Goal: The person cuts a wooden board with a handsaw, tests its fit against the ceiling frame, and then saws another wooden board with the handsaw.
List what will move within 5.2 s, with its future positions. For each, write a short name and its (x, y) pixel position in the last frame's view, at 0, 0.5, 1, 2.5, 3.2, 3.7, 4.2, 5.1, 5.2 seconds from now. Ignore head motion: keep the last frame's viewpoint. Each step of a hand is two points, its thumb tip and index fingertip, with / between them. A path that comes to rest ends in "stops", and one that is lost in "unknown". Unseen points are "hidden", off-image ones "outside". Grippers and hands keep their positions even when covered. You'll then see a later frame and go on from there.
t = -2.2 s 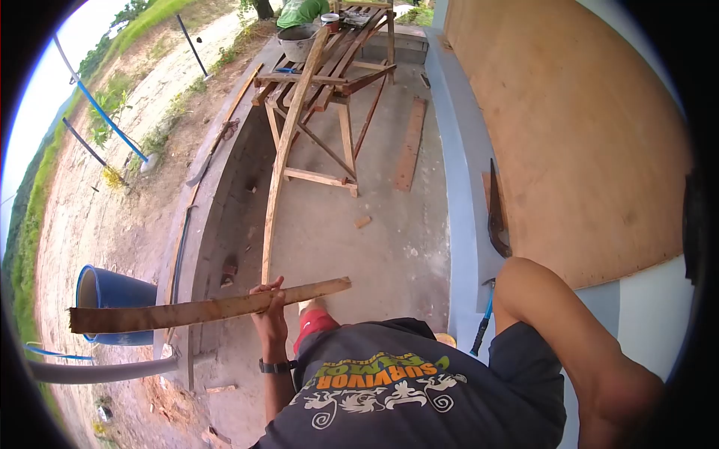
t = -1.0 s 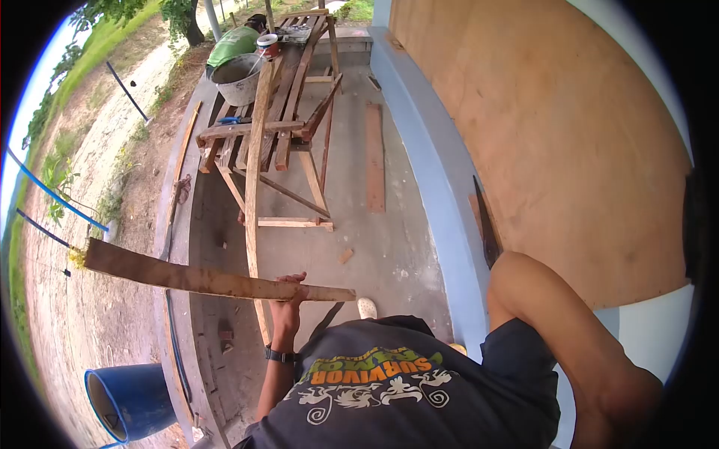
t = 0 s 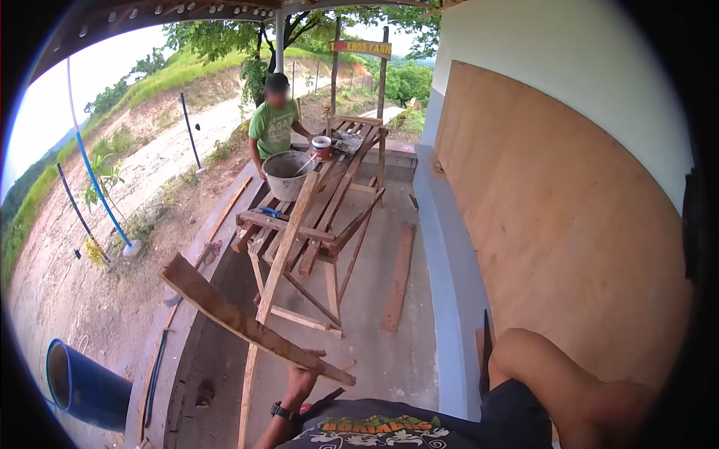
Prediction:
short wooden board: (267, 338) (355, 281) (338, 327) (153, 441) outside hidden hidden hidden hidden
long thin wooden strip: (275, 275) (275, 275) (265, 326) hidden outside outside outside stops
left hand: (324, 367)/(319, 356) (328, 332)/(320, 305) (264, 311)/(262, 307) unknown

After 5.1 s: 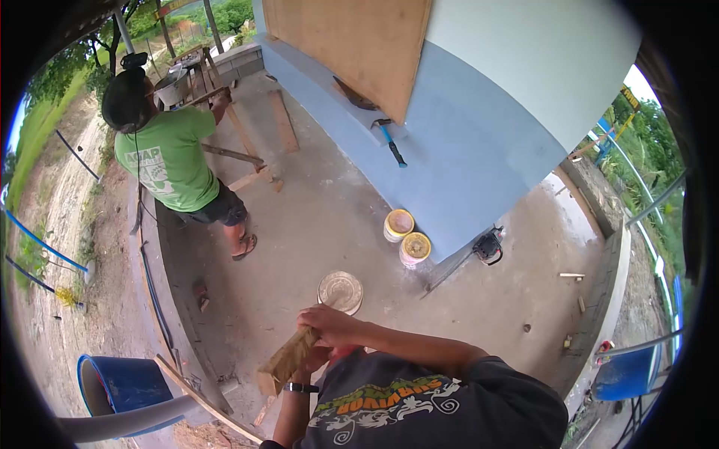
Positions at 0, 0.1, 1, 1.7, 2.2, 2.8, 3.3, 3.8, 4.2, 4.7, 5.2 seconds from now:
short wooden board: (294, 350) (298, 345) (340, 343) (389, 325) (385, 357) (405, 411) outside outside outside outside outside
black-handled handsaw: (356, 97) (356, 97) (348, 92) (349, 91) (360, 84) (360, 195) outside outside outside outside outside
left hand: (305, 327)/(327, 329) (297, 315)/(316, 314) (314, 334)/(324, 325) (356, 325)/(369, 315) (364, 379)/(364, 372) (404, 435)/(399, 428) outside outside outside outside outside
right hand: (312, 342)/(301, 325) (309, 337)/(294, 322) (360, 107)/(364, 100) (360, 104)/(361, 99) (370, 102)/(374, 96) (399, 165)/(396, 149) (379, 442)/(378, 435) outside outside outside outside

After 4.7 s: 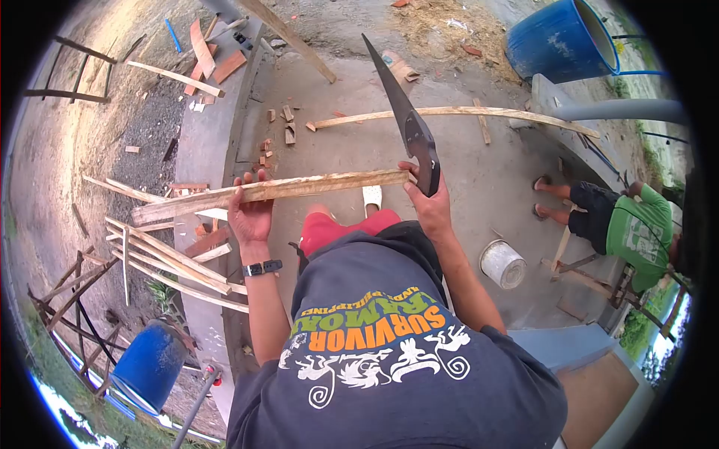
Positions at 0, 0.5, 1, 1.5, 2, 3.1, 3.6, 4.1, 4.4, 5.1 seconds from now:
short wooden board: (275, 189) (249, 137) (253, 144) (251, 142) (245, 145) (240, 144) (239, 144) (254, 141) (264, 141) (248, 141)
black-handled handsaw: (413, 129) (354, 108) (336, 133) (325, 168) (306, 167) (291, 164) (292, 169) (280, 174) (266, 176) (267, 177)
left hand: (235, 191)/(239, 177) (244, 132)/(249, 135) (248, 133)/(251, 139) (246, 134)/(247, 139) (238, 136)/(243, 140) (263, 148)/(262, 139) stops
right hand: (407, 184)/(415, 161) (338, 136)/(348, 134) (319, 154)/(327, 154) (315, 195)/(322, 196) (300, 191)/(306, 192) (278, 188)/(285, 191) (280, 192)/(290, 193) (266, 197)/(279, 197) (253, 196)/(267, 194) (252, 196)/(272, 192)

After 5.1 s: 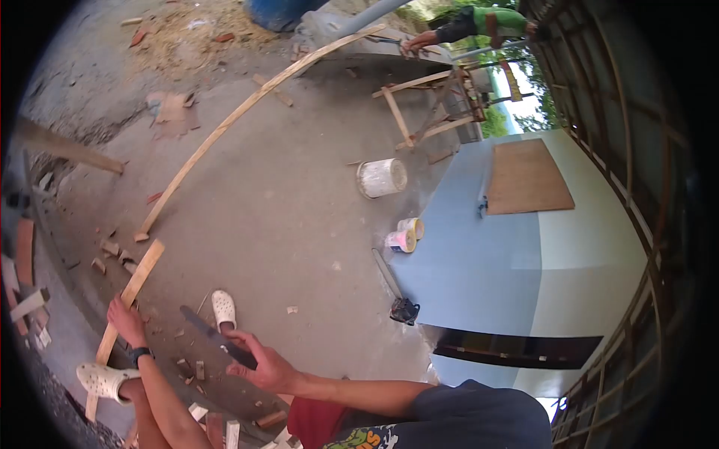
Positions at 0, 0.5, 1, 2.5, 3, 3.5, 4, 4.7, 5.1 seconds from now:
short wooden board: (117, 318) (110, 333) (111, 332) (123, 332) (111, 323) stops
black-handled handsaw: (208, 331) (186, 321) (176, 335) (218, 290) (173, 331) (166, 336) (166, 338) (164, 335) (162, 333)
left hand: (130, 305)/(118, 295) (128, 304)/(117, 300) (131, 303)/(118, 297) (136, 309)/(130, 305) (125, 293)/(122, 295) stops
right hand: (230, 369)/(231, 336) (230, 361)/(226, 339) (219, 367)/(212, 342) (257, 334)/(255, 311) (211, 364)/(204, 341) (202, 372)/(195, 346) stops

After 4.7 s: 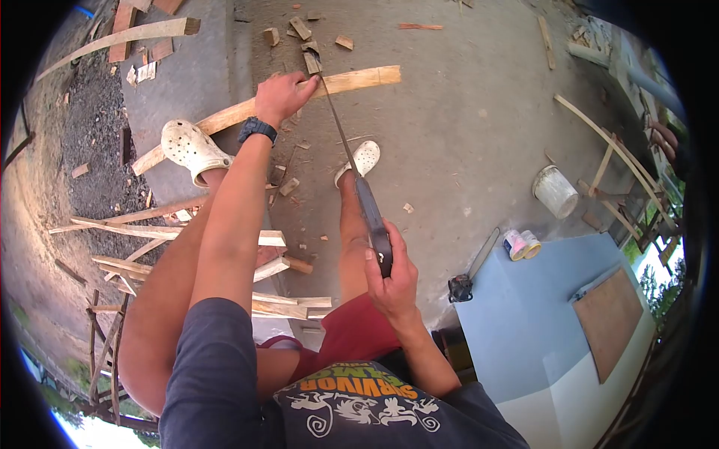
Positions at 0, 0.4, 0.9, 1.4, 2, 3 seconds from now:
black-handled handsaw: (359, 180) (361, 177) (358, 173) (354, 168) (365, 193) (345, 147)
left hand: (317, 80)/(304, 82) (316, 80)/(303, 83) (316, 80)/(302, 83) (315, 79)/(301, 82) (316, 80)/(301, 85) (300, 71)/(293, 91)

